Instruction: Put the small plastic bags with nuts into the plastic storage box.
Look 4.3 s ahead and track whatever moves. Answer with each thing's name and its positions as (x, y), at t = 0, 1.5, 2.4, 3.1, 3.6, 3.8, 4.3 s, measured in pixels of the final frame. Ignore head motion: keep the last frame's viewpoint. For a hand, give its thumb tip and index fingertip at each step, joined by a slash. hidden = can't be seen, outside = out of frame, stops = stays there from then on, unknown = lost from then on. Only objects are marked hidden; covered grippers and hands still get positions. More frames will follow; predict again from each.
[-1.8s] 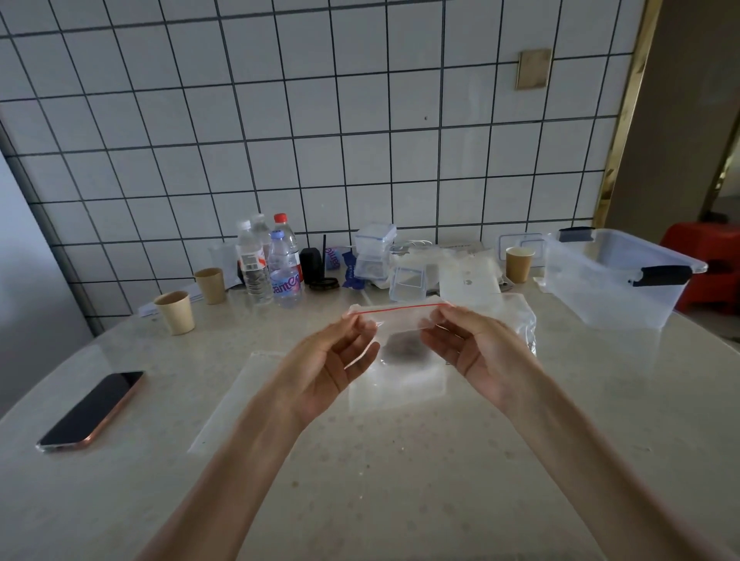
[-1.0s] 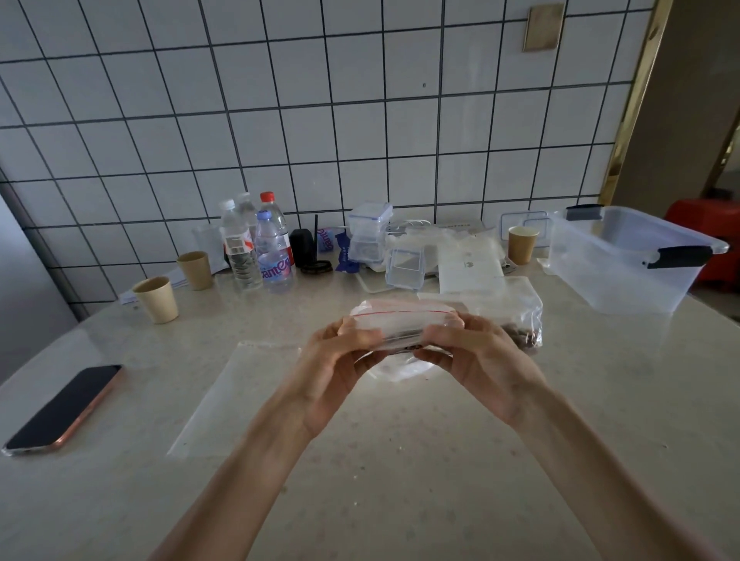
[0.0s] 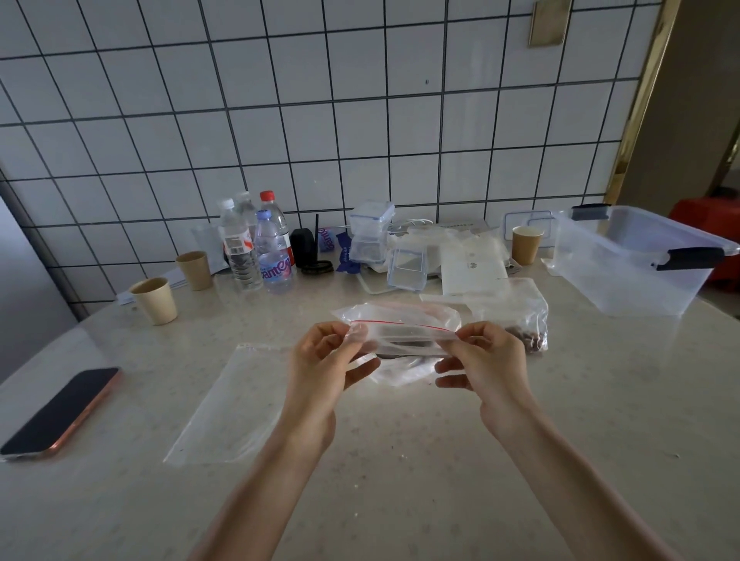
small clear zip bag with red seal: (400, 334) (397, 346) (406, 356) (411, 366) (410, 367) (406, 362) (410, 368)
left hand: (362, 326)/(357, 335) (375, 355)/(356, 363) (373, 346)/(379, 357) (363, 352)/(373, 356) (389, 376)/(354, 382) (371, 351)/(359, 369) (382, 362)/(363, 373)
right hand: (436, 337)/(452, 339) (426, 362)/(439, 356) (437, 357)/(442, 351) (438, 351)/(429, 353) (431, 360)/(440, 369) (432, 360)/(442, 362) (436, 368)/(439, 364)

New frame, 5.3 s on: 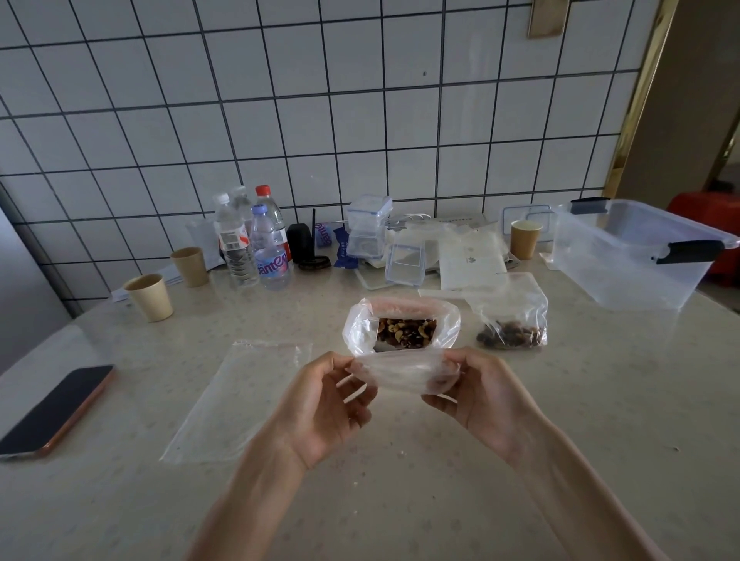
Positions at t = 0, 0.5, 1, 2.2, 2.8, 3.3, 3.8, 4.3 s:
small clear zip bag with red seal: (406, 371) (400, 367) (407, 372) (404, 395) (407, 394) stops
left hand: (361, 368)/(361, 370) (378, 367)/(373, 373) (376, 365)/(362, 361) (391, 414)/(383, 379) (395, 405)/(390, 388) (375, 394)/(388, 385) (388, 352)/(378, 348) (382, 316)/(350, 302)
right hand: (439, 360)/(439, 360) (437, 348)/(424, 361) (443, 360)/(438, 351) (432, 404)/(422, 390) (438, 394)/(441, 394) (432, 395)/(432, 388) (435, 338)/(443, 349) (431, 339)/(444, 344)

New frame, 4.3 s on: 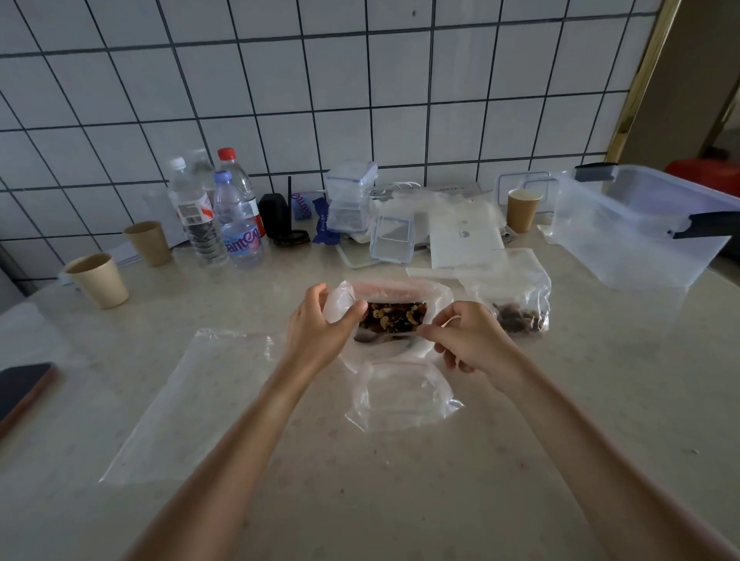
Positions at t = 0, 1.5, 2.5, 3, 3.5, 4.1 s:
metal spoon: (402, 335) (423, 317) (416, 307) (430, 334) (428, 319) (434, 316)
left hand: (364, 301)/(328, 285) (338, 290)/(349, 291) (369, 320)/(369, 311) (377, 360)/(374, 366) (376, 353)/(369, 359) (355, 316)/(341, 334)
right hand: (420, 327)/(435, 332) (442, 307)/(428, 314) (455, 292)/(437, 299) (450, 297)/(440, 321) (458, 282)/(447, 303) (454, 291)/(444, 308)

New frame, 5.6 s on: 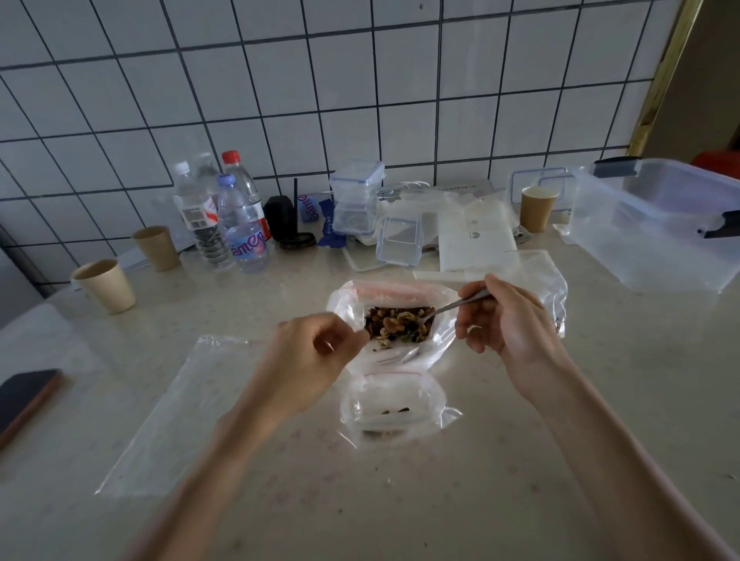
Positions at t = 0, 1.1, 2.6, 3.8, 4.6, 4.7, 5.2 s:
metal spoon: (441, 309) (442, 310) (423, 341) (436, 313) (436, 348) (430, 342) (435, 326)
left hand: (368, 335)/(356, 349) (341, 325)/(309, 327) (371, 362)/(361, 331) (353, 349)/(340, 353) (367, 372)/(365, 381) (368, 365)/(362, 376) (370, 302)/(343, 298)
right hand: (486, 279)/(458, 299) (482, 277)/(457, 302) (450, 310)/(438, 328) (477, 282)/(450, 303) (459, 273)/(446, 319) (462, 272)/(445, 315) (463, 293)/(440, 319)

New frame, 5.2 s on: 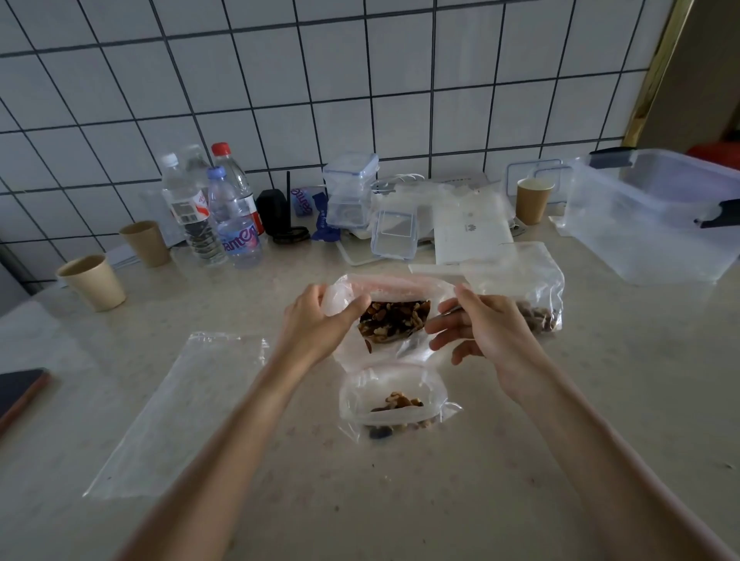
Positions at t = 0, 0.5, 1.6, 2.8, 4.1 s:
metal spoon: (431, 319) (417, 318) (425, 305) (419, 319) (417, 318)
left hand: (365, 296)/(337, 292) (356, 322)/(357, 308) (350, 297)/(337, 282) (356, 360)/(351, 379) (358, 305)/(356, 316)
right hand: (459, 286)/(437, 313) (436, 307)/(421, 315) (469, 281)/(444, 298) (458, 268)/(437, 302) (438, 312)/(419, 314)

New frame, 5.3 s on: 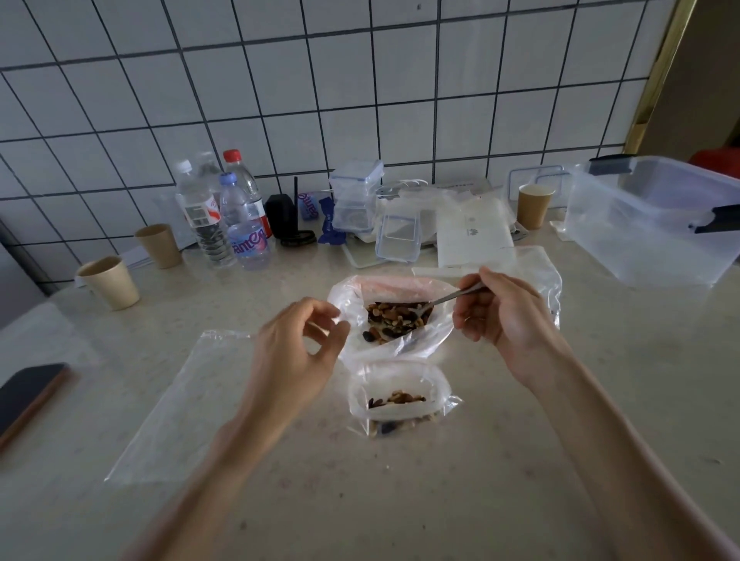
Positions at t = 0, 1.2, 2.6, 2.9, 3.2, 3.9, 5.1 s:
metal spoon: (441, 301) (430, 319) (420, 316) (426, 310) (427, 307) (424, 340) (425, 324)
left hand: (345, 325)/(339, 318) (356, 336)/(349, 352) (370, 292)/(370, 288) (365, 284)/(362, 281) (359, 292)/(348, 276) (363, 363)/(362, 377) (360, 317)/(352, 326)
right hand: (481, 271)/(458, 288) (462, 271)/(445, 303) (443, 310)/(421, 315) (456, 303)/(431, 309) (467, 295)/(442, 302) (448, 283)/(433, 318) (443, 299)/(425, 320)

